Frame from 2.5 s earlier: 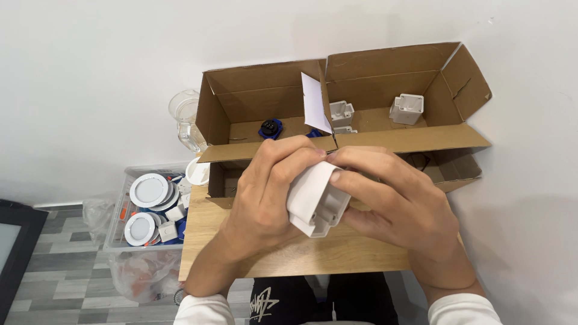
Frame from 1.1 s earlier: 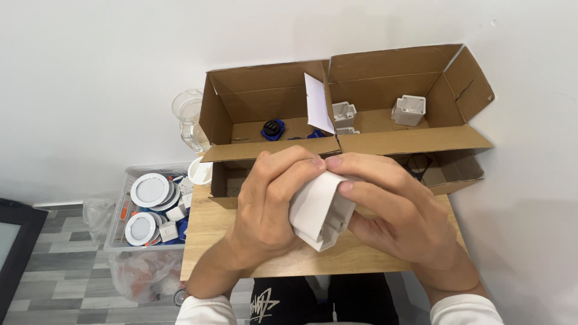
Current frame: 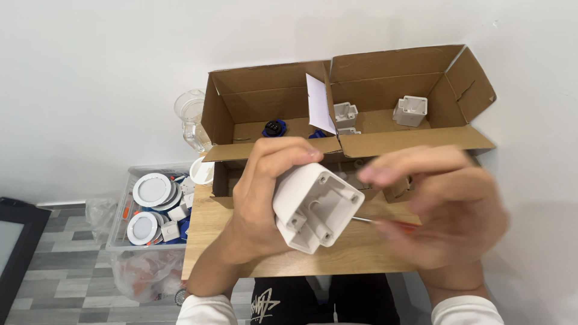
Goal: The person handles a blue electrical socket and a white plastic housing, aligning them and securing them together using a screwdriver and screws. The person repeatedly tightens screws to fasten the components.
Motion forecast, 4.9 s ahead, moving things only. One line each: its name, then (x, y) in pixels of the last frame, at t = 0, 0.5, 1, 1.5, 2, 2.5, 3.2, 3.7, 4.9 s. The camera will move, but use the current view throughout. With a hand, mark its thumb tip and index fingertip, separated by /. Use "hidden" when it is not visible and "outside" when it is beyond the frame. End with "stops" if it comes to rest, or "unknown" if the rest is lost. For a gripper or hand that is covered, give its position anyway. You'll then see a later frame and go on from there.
white plastic housing: (316, 207) (319, 202) (319, 182) (315, 180) (320, 177) (329, 178) (342, 162) (380, 99) (370, 125)
left hand: (330, 191)/(311, 155) (341, 198)/(317, 153) (338, 187)/(312, 157) (333, 177)/(307, 152) (342, 190)/(314, 144) (349, 190)/(324, 139) (339, 182)/(329, 147) (322, 149)/(302, 124) (297, 226)/(292, 225)
right hand: (377, 222)/(419, 206) (424, 181)/(406, 177) (372, 160)/(397, 164) (368, 162)/(402, 163) (516, 139)/(480, 170) (485, 121)/(459, 156) (338, 194)/(340, 122) (371, 110)/(379, 82) (380, 123)/(382, 118)

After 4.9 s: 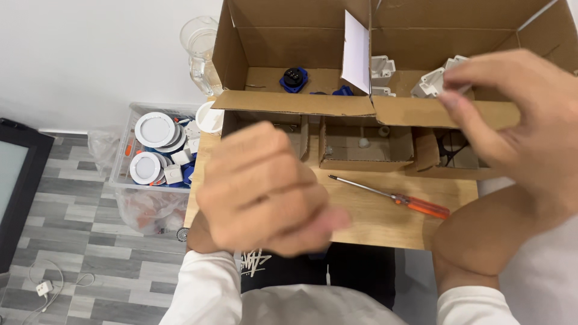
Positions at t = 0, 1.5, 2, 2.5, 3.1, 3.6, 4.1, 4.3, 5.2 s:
blue socket with white housing: (174, 173) (174, 173) (233, 135) (226, 117) (301, 197) (337, 222) stops
white threaded gland nut: hidden hidden hidden hidden (284, 190) (325, 213) (329, 220) stops
left hand: (347, 212)/(330, 204) (227, 71)/(223, 69) (239, 129)/(228, 121) (227, 110)/(220, 107) (302, 208)/(296, 172) (330, 234)/(334, 201) (330, 226)/(339, 212) (333, 226)/(338, 214) (340, 230)/(333, 210)

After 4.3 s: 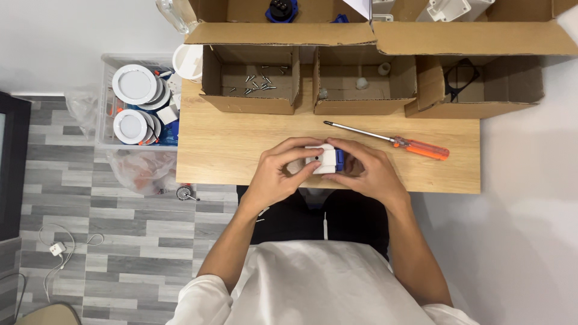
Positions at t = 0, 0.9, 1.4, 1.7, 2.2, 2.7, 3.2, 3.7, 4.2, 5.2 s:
left hand: (320, 165)/(325, 151) (328, 168)/(320, 148) (327, 168)/(320, 142) (328, 167)/(314, 156) (326, 167)/(322, 146) (327, 167)/(313, 154) (328, 168)/(321, 150) (299, 165)/(332, 159) (322, 162)/(324, 150) (323, 164)/(322, 160)

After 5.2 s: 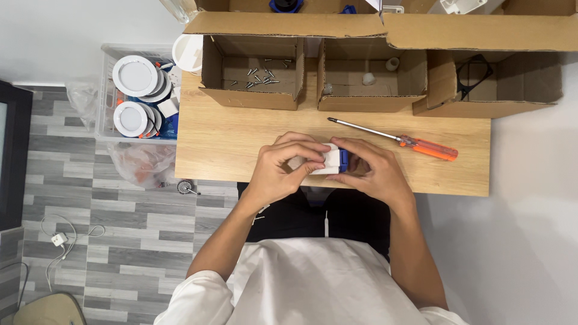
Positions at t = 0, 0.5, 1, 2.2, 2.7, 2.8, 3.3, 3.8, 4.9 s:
white threaded gland nut: hidden (319, 159) (319, 165) (307, 160) (305, 164) (304, 164) (309, 154) (318, 136) (356, 96)
left hand: (327, 165)/(326, 161) (332, 170)/(319, 145) (331, 173)/(323, 153) (303, 168)/(303, 149) (309, 171)/(301, 159) (313, 173)/(300, 160) (320, 162)/(318, 145) (332, 145)/(321, 130) (353, 188)/(345, 147)
right hand: (331, 177)/(332, 141) (331, 178)/(332, 142) (331, 178)/(333, 141) (331, 177)/(332, 141) (330, 179)/(332, 142) (330, 179)/(332, 141) (330, 178)/(331, 141) (331, 178)/(333, 142) (412, 163)/(428, 138)

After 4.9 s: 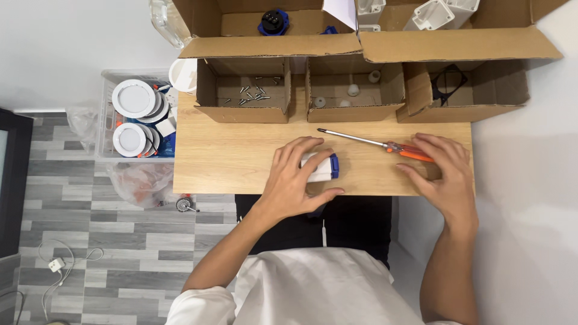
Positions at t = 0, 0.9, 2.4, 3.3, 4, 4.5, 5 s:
blue socket with white housing: (321, 166) (309, 152) stops
orange-handled screwdriver: (383, 144) (411, 163) (397, 167) (395, 169) stops
left hand: (342, 191)/(332, 153) (325, 164)/(318, 138) stops
right hand: (398, 166)/(409, 142) (448, 173)/(454, 167) (434, 167)/(440, 166) (425, 172)/(422, 166) (431, 159)/(414, 165) (424, 171)/(431, 167) (427, 164)/(425, 164)

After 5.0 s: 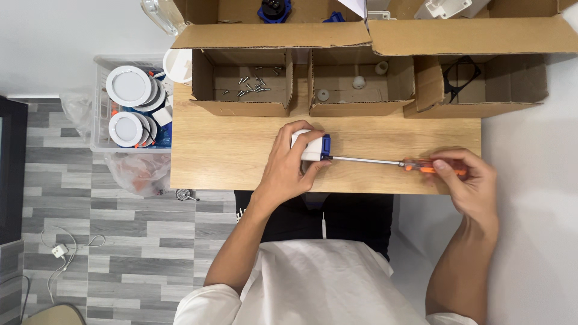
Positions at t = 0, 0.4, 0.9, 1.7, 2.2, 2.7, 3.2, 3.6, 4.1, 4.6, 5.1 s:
right hand: (436, 162)/(434, 161) (432, 172)/(445, 156) (433, 173)/(439, 163) (430, 173)/(440, 164) (441, 164)/(433, 168) (430, 179)/(441, 169) (436, 169)/(436, 164) (432, 178)/(448, 164) (441, 169)/(436, 167) (438, 179)/(439, 156) (436, 177)/(442, 170)

